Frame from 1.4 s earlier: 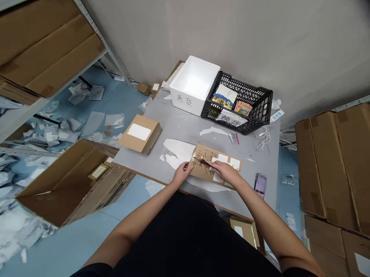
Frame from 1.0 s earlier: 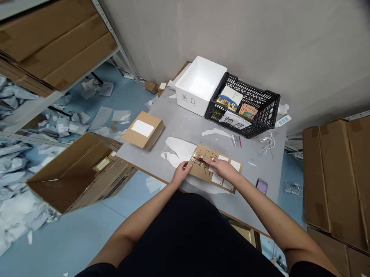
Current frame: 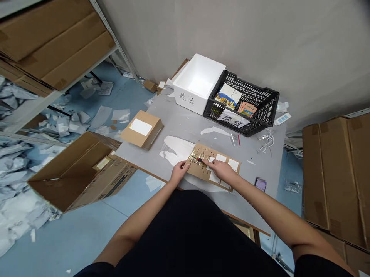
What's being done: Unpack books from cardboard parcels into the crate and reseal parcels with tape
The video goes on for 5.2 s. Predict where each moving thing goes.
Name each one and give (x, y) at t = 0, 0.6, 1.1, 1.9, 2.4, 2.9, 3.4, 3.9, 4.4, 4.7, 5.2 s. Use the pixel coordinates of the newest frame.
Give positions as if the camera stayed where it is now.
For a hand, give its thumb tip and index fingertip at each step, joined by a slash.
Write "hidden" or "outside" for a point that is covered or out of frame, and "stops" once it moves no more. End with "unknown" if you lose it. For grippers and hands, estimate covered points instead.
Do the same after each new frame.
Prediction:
red and black utility knife: (203, 162) (218, 168) (234, 176) (249, 185) (262, 193) (252, 186) (247, 188) (247, 189) (248, 191) (247, 194) (242, 201)
left hand: (190, 164)/(189, 163) (189, 164)/(189, 163) (191, 164)/(190, 163) (191, 165)/(190, 163) (192, 163)/(189, 159) (215, 173)/(218, 162) (216, 168)/(219, 157) stops
right hand: (214, 167)/(203, 160) (233, 176)/(220, 168) (250, 185)/(235, 177) (267, 198)/(250, 187) (272, 206)/(265, 193) (254, 194)/(252, 184) (249, 194)/(248, 184) (250, 195)/(248, 185) (248, 198)/(248, 187) (249, 200)/(248, 190) (244, 208)/(242, 197)

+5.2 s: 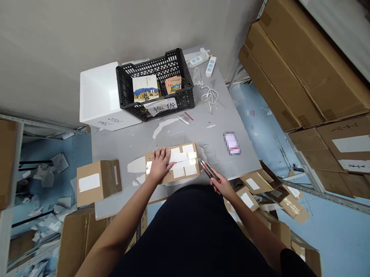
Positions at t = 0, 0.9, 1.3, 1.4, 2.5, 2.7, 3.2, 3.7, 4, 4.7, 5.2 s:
red and black utility knife: (209, 172) (214, 170) (208, 167) (208, 167) (207, 175) (205, 165) (176, 135) (205, 164) (200, 143) (209, 163) (212, 163)
left hand: (174, 162)/(170, 151) (173, 164)/(170, 151) (173, 163)/(170, 151) (173, 163)/(170, 151) (169, 161)/(166, 148) (162, 159)/(159, 151) (162, 176)/(163, 177) (155, 155)/(150, 147) (158, 176)/(146, 166) (170, 167)/(167, 154) (173, 167)/(169, 153)
right hand: (211, 178)/(210, 166) (216, 177)/(216, 166) (210, 173)/(210, 162) (210, 175)/(210, 163) (208, 176)/(207, 174) (205, 168)/(205, 165) (175, 137)/(177, 137) (204, 168)/(205, 165) (200, 147)/(200, 145) (211, 169)/(212, 159) (214, 169)/(213, 159)

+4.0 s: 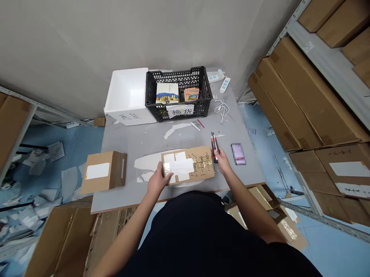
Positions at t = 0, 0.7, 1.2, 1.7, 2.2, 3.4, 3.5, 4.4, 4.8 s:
red and black utility knife: (214, 147) (221, 167) (222, 167) (221, 164) (224, 166) (228, 172) (226, 168) (224, 179) (226, 181)
left hand: (171, 173)/(160, 162) (183, 166)/(181, 153) (186, 166)/(183, 152) stops
right hand: (215, 150)/(214, 149) (222, 172)/(222, 163) (225, 173)/(223, 164) (224, 167)/(222, 160) (227, 168)/(222, 161) (232, 178)/(228, 169) (230, 173)/(227, 165) (228, 185)/(224, 175) (231, 187)/(227, 177)

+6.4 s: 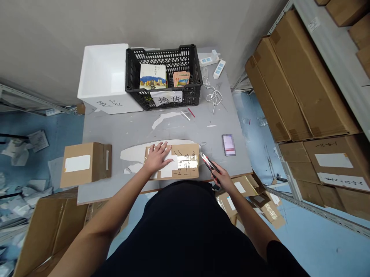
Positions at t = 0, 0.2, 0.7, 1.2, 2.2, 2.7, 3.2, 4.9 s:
red and black utility knife: (210, 165) (209, 167) (209, 175) (212, 180) (217, 162) (213, 152) stops
right hand: (213, 171)/(212, 162) (211, 172)/(210, 162) (213, 183)/(211, 171) (214, 186)/(212, 174) (217, 166)/(218, 160) (213, 157)/(215, 151) (201, 149)/(198, 147) (202, 173)/(201, 161)

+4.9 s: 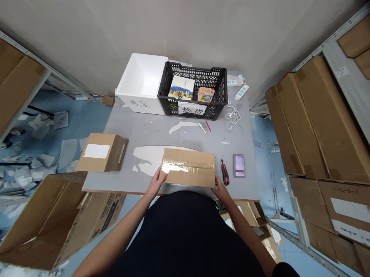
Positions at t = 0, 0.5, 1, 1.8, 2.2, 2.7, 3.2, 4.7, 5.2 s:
red and black utility knife: (224, 172) (223, 170) (206, 165) (171, 172) (173, 171) (184, 173) (213, 178) (228, 183) (227, 185)
left hand: (167, 174)/(164, 165) (167, 178)/(164, 172) (165, 179)/(163, 172) (163, 180)/(163, 172) (163, 180)/(163, 173) (163, 180)/(161, 173) (163, 180)/(159, 172) (186, 170)/(188, 158) (187, 169)/(189, 158)
right hand: (211, 189)/(211, 176) (222, 175)/(224, 172) (209, 174)/(208, 162) (185, 174)/(172, 172) (189, 175)/(174, 172) (203, 176)/(186, 173) (233, 186)/(213, 178) (229, 191)/(228, 180) (228, 194)/(227, 182)

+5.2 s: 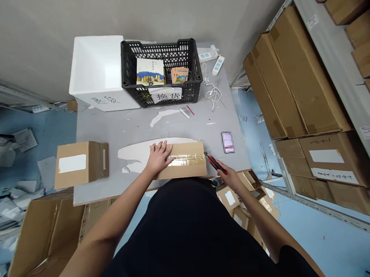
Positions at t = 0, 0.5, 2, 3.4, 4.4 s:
red and black utility knife: (215, 163) (216, 167) (215, 168) (217, 173) (218, 167)
right hand: (218, 171)/(216, 160) (220, 174)/(216, 162) (220, 176)/(214, 164) (223, 181)/(217, 169) (222, 175)/(218, 163)

